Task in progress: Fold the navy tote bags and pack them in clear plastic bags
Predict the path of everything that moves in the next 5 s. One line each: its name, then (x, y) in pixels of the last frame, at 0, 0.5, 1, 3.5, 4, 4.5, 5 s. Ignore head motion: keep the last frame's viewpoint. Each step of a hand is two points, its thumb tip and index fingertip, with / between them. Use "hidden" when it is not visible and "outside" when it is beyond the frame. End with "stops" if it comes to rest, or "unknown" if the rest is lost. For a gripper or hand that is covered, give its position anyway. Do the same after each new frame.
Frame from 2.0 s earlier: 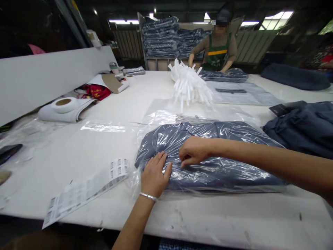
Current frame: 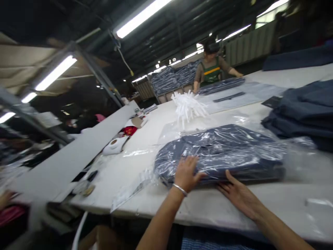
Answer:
navy tote bag wrapped in clear plastic: (219, 156) (206, 154) (251, 135) (200, 172) stops
white barcode label sheet: (131, 191) (131, 191) (131, 191) (131, 191) (133, 192) (130, 210) (120, 221)
left hand: (201, 173)/(197, 158) (207, 169)/(206, 152) (201, 167)/(205, 144) (143, 173)/(142, 171) (140, 182)/(139, 180) (137, 187)/(135, 190) (121, 209)/(126, 203)

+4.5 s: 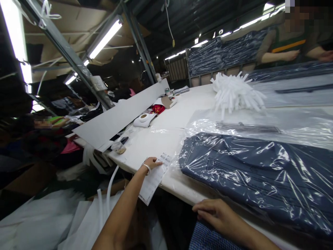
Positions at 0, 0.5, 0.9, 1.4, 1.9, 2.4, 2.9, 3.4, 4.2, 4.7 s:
white barcode label sheet: (155, 178) (156, 188) (170, 203) (178, 211) (180, 211) (176, 209) (160, 197) (151, 150) (158, 149) (158, 149)
small barcode sticker: hidden hidden hidden hidden hidden (163, 192) (134, 181) (128, 188) (209, 168) (256, 185)
left hand: (162, 161)/(159, 163) (153, 176)/(156, 173) (165, 189)/(156, 176) (173, 196)/(175, 189) (174, 198)/(176, 192) (169, 193)/(169, 192) (129, 187)/(129, 185) (120, 194)/(121, 193) (203, 178)/(207, 173) (250, 179)/(242, 161)
right hand: (197, 212)/(190, 212) (170, 188)/(166, 177) (176, 193)/(172, 189) (176, 197)/(172, 191) (178, 198)/(175, 195) (175, 199)/(171, 195) (166, 181)/(163, 180) (150, 139)/(151, 138) (213, 173)/(210, 174) (264, 187)/(262, 191)

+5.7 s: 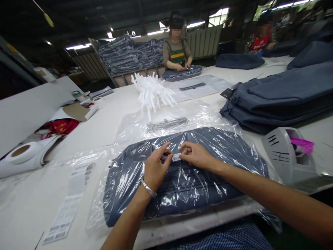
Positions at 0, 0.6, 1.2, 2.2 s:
left hand: (171, 156)/(171, 143) (174, 159)/(176, 145) (175, 162)/(177, 148) (124, 162)/(110, 157)
right hand: (181, 157)/(180, 152) (182, 159)/(180, 154) (181, 159)/(179, 154) (223, 210)/(204, 209)

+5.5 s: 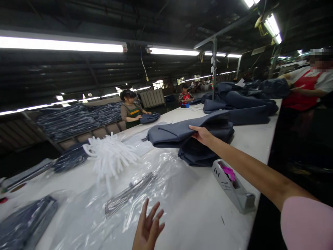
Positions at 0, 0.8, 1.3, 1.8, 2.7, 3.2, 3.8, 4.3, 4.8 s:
navy tote bag with hang tag: (187, 131) outside outside outside outside outside outside outside outside
left hand: (154, 215)/(145, 200) outside unknown

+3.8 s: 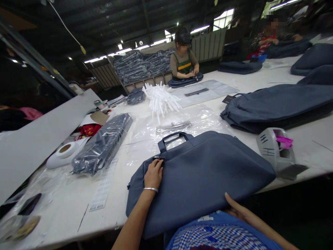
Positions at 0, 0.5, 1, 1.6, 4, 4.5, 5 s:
navy tote bag with hang tag: (198, 179) (189, 177) (191, 172) (190, 176) (241, 58) (166, 162) (170, 173)
right hand: (221, 194)/(212, 204) (197, 178)/(195, 177) (171, 136)/(167, 132) (171, 135)/(168, 133) (213, 150)/(201, 133) (174, 176)/(164, 172) (178, 194)/(166, 182)

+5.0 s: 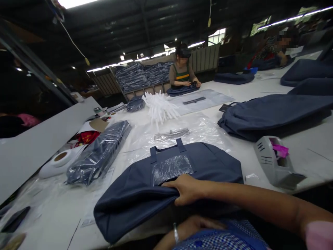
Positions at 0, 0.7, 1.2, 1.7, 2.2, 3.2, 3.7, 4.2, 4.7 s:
navy tote bag with hang tag: (169, 182) (176, 187) stops
left hand: (219, 236)/(225, 234) (178, 208)/(182, 192) (172, 198)/(174, 182) (181, 185)/(183, 171) (165, 152)/(167, 151) (166, 130)/(168, 131) (166, 139)/(170, 128) (163, 134)/(161, 124) (154, 129)/(158, 123)
right hand: (177, 206)/(164, 193) (175, 135)/(177, 131) (183, 182)/(177, 176) (181, 170)/(177, 170) (167, 166)/(166, 170) (173, 144)/(172, 133) (178, 132)/(174, 126) (173, 124)/(174, 130) (171, 136)/(169, 121)

